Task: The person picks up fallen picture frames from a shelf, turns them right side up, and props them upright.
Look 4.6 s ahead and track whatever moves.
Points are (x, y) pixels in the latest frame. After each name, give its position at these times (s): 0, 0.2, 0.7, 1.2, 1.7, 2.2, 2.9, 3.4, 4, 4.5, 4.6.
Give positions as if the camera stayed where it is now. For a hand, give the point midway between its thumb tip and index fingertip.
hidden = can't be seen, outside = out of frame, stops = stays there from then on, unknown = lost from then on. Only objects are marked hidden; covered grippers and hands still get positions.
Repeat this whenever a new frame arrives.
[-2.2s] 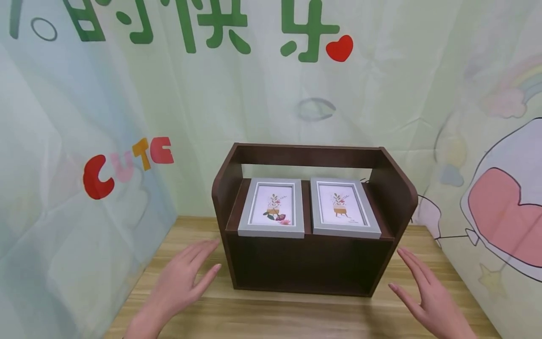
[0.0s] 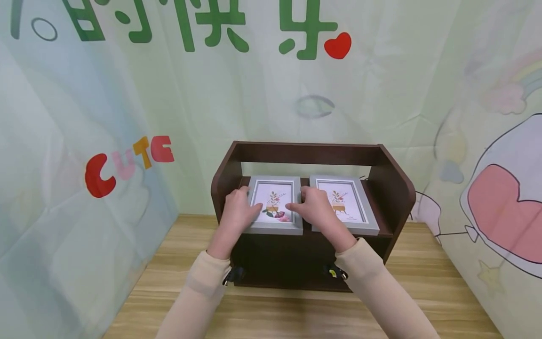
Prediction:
gray picture frame with plant and pink flower print: (273, 202) (273, 202) (273, 203) (273, 197) (274, 186) (275, 182) stops
left hand: (245, 195) (244, 195) (241, 193) (241, 189) (237, 180) (237, 177) (239, 180) (240, 187) (242, 195) (246, 200) (247, 201)
right hand: (281, 203) (281, 201) (284, 195) (289, 190) (292, 184) (293, 179) (293, 178) (292, 176) stops

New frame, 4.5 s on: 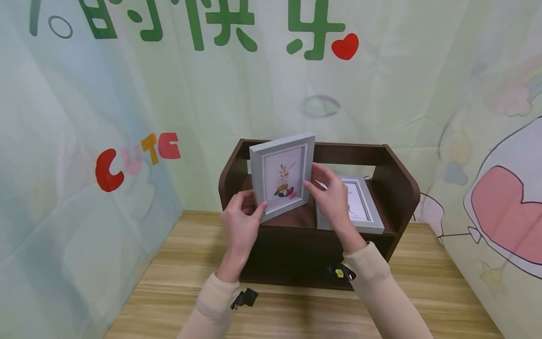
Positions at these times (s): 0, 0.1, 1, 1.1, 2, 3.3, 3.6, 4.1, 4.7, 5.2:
left hand: (253, 197) (254, 197) (266, 202) (267, 202) (274, 204) (279, 209) (273, 211) (271, 211) (254, 205) (247, 202)
right hand: (297, 172) (296, 172) (301, 161) (301, 158) (279, 153) (280, 155) (279, 156) (278, 155) (269, 157) (262, 157)

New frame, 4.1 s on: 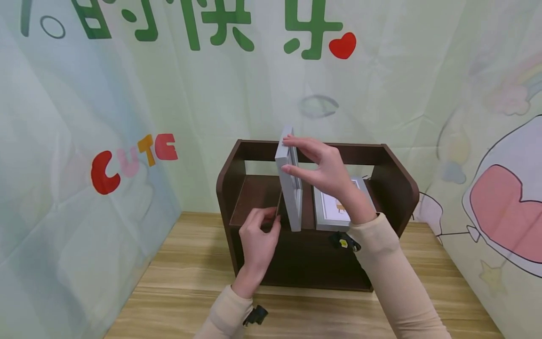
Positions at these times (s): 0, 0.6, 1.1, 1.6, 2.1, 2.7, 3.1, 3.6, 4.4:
gray picture frame with plant and pink flower print: (290, 180) (285, 181) (282, 181) (282, 182) (280, 182) (280, 182) (280, 179) stops
left hand: (269, 213) (252, 207) (245, 204) (243, 203) (242, 203) (242, 203) (253, 199) (270, 198) (260, 193)
right hand: (276, 157) (266, 159) (259, 159) (257, 159) (254, 160) (256, 159) (270, 152) (278, 160) (286, 163)

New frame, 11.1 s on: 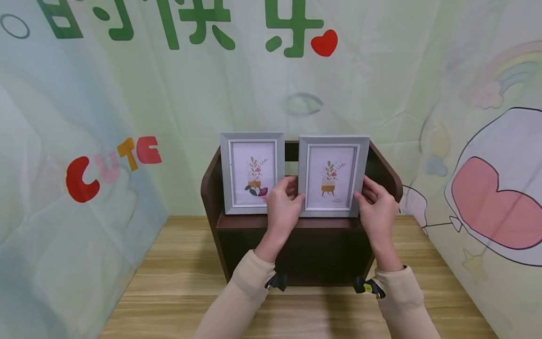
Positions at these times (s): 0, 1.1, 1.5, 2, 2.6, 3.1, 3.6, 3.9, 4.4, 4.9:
left hand: (292, 185) (295, 190) (300, 194) (306, 196) (311, 196) (315, 199) (320, 201) (323, 202) (315, 209) (318, 209)
right hand: (347, 183) (347, 179) (349, 174) (346, 161) (333, 147) (322, 153) stops

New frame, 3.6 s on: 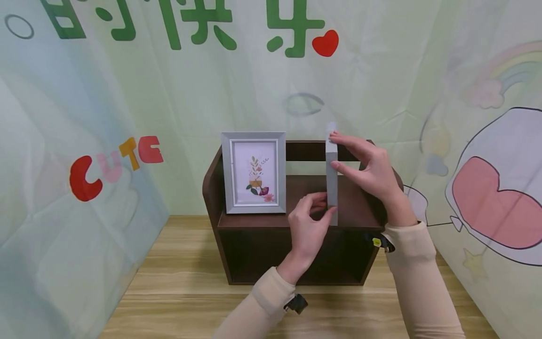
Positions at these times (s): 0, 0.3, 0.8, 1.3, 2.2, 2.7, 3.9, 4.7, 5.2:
left hand: (321, 201) (323, 202) (316, 208) (318, 209) (294, 202) (287, 199) (310, 192) (310, 192) (297, 184)
right hand: (323, 154) (324, 153) (325, 153) (326, 153) (314, 155) (306, 156) (320, 153) (323, 161) (337, 168)

